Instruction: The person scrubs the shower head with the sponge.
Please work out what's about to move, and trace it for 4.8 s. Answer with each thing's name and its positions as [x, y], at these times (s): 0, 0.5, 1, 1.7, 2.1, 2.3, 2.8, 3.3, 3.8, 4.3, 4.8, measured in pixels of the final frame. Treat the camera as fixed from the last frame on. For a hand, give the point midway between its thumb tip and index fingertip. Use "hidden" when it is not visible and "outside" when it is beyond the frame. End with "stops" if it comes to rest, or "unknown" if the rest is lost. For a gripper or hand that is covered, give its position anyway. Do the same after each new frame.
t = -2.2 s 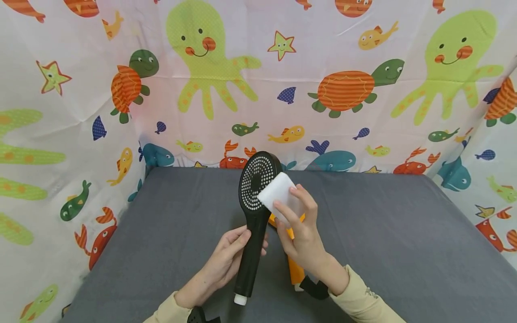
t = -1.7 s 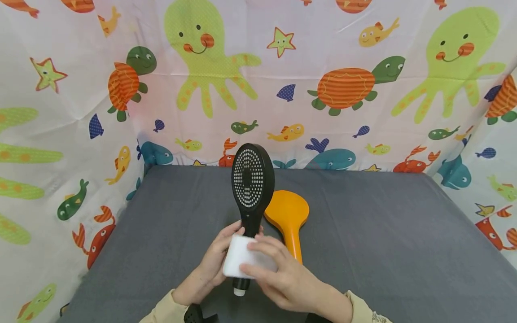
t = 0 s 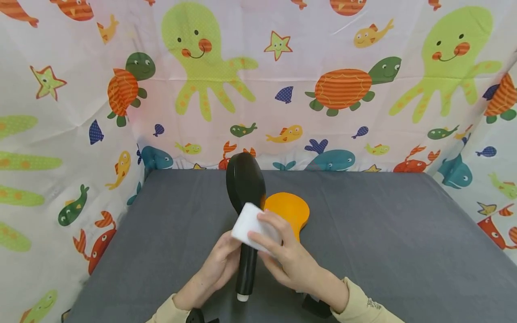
black shower head: [246, 199] [246, 212] [242, 211] [243, 213] [241, 199] [241, 196] [245, 214] [242, 214] [248, 199] [244, 214] [245, 210]
white sponge: [254, 228] [250, 243] [245, 257] [242, 251] [255, 218] [252, 214] [245, 251] [243, 258] [254, 214] [241, 279] [246, 238]
left hand: [253, 230] [251, 231] [248, 228] [247, 226] [249, 226] [250, 228] [248, 226] [244, 223] [250, 225] [246, 225] [244, 226]
right hand: [257, 244] [255, 258] [250, 271] [248, 265] [256, 237] [255, 232] [251, 264] [249, 271] [255, 234] [248, 286] [252, 254]

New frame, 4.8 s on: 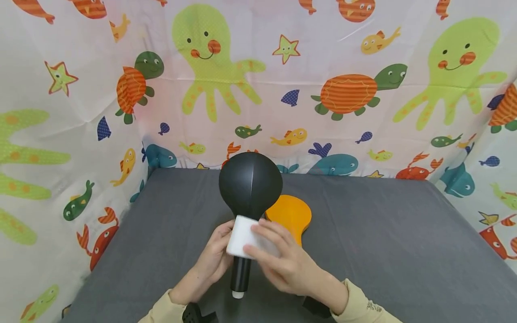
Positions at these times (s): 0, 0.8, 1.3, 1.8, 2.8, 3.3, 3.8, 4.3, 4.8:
black shower head: [250, 211] [245, 211] [246, 204] [246, 210] [244, 210] [244, 205] [242, 201] [244, 206] [240, 211]
white sponge: [250, 239] [253, 244] [258, 217] [247, 260] [260, 229] [263, 230] [263, 259] [262, 237] [261, 283]
right hand: [256, 255] [257, 258] [260, 236] [253, 273] [260, 241] [264, 238] [263, 259] [263, 245] [266, 298]

